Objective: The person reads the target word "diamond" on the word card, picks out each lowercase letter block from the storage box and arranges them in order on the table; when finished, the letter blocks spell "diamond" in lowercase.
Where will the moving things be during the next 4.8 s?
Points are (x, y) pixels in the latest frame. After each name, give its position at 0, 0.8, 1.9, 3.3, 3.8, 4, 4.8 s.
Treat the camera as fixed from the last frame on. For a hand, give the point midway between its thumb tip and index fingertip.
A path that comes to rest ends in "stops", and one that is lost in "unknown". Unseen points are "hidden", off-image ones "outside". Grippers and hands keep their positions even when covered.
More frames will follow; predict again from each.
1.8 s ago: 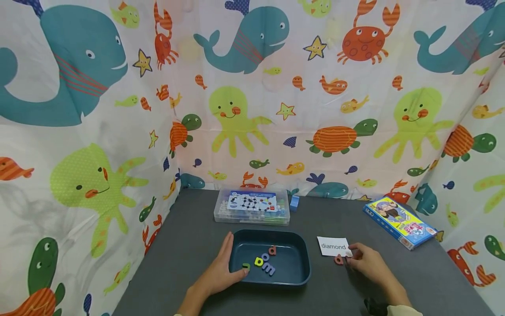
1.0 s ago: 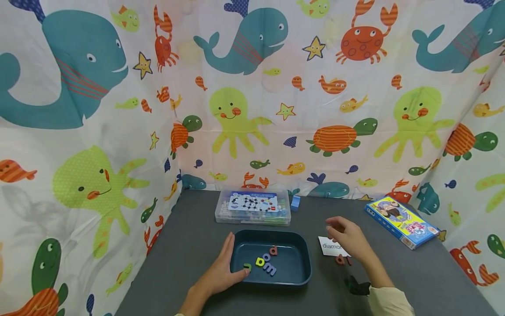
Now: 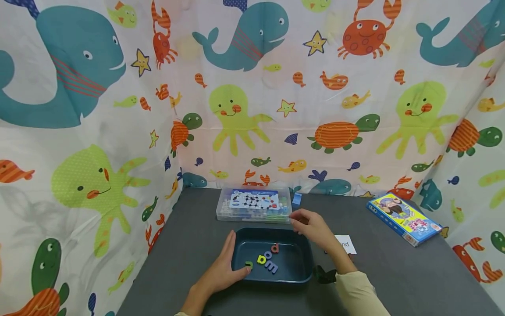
right hand: (292, 219) (267, 228) (270, 243) (270, 255) stops

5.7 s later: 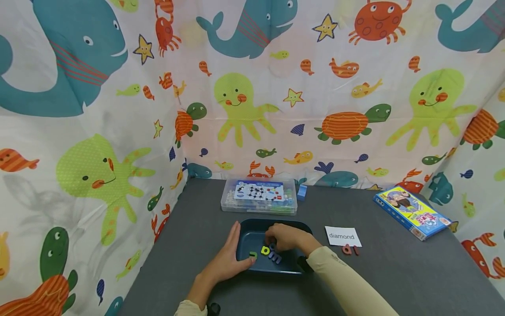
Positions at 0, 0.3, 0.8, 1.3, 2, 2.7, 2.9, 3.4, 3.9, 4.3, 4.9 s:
yellow letter a block: (265, 250) (265, 250) (265, 250) (265, 250) (265, 250) (260, 250) (260, 250) (259, 249) (260, 246) (260, 241) (267, 233)
right hand: (273, 246) (269, 249) (268, 248) (272, 256) (264, 246) (258, 249) (257, 250) (259, 251) (260, 247) (261, 243) (270, 233)

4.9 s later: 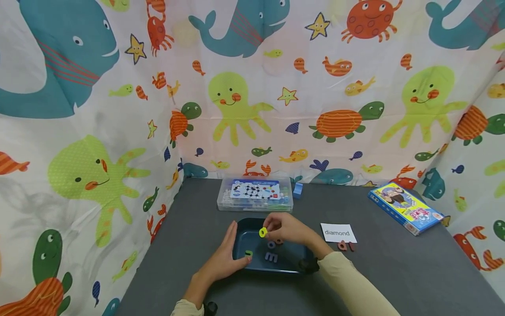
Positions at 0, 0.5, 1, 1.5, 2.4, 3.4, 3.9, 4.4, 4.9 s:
yellow letter a block: (263, 232) (279, 229) (302, 227) (324, 226) (358, 236) (358, 243) stops
right hand: (266, 232) (282, 229) (304, 226) (327, 226) (360, 236) unknown

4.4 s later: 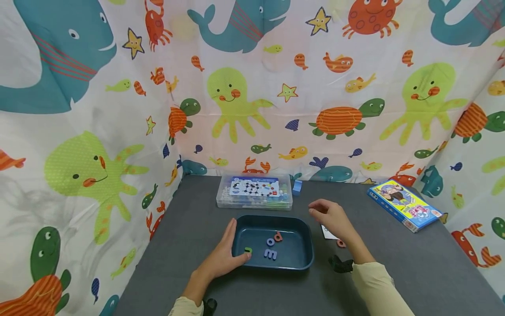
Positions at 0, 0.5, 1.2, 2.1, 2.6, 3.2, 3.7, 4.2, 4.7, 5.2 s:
purple letter m block: (270, 255) (270, 255) (270, 255) (268, 255) (267, 254) (264, 246) (267, 239) (273, 234) (279, 231) (289, 231)
right hand: (310, 209) (285, 213) (269, 237) (268, 254) (270, 255) (269, 246) (269, 239) (274, 234) (281, 231) (291, 230)

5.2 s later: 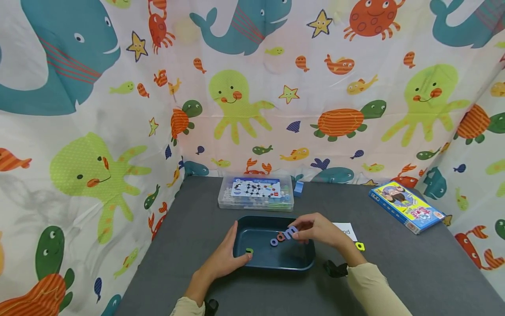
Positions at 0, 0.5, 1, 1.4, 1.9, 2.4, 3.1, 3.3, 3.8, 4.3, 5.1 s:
purple letter m block: (290, 232) (305, 228) (324, 227) (343, 225) (365, 228) (375, 238) (372, 246) stops
right hand: (292, 231) (307, 226) (326, 224) (345, 221) (366, 224) (378, 235) (375, 245) (376, 246) (377, 244) (361, 223) (319, 208)

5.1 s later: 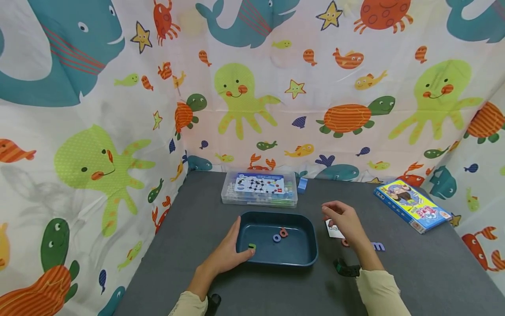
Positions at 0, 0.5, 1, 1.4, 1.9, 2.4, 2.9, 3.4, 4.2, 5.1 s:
purple letter o block: (276, 238) (276, 238) (276, 238) (276, 238) (276, 238) (276, 238) (277, 239) (273, 232) (287, 223) (322, 221)
right hand: (323, 205) (298, 204) (284, 209) (276, 218) (275, 232) (278, 237) (278, 240) (274, 233) (286, 223) (320, 221)

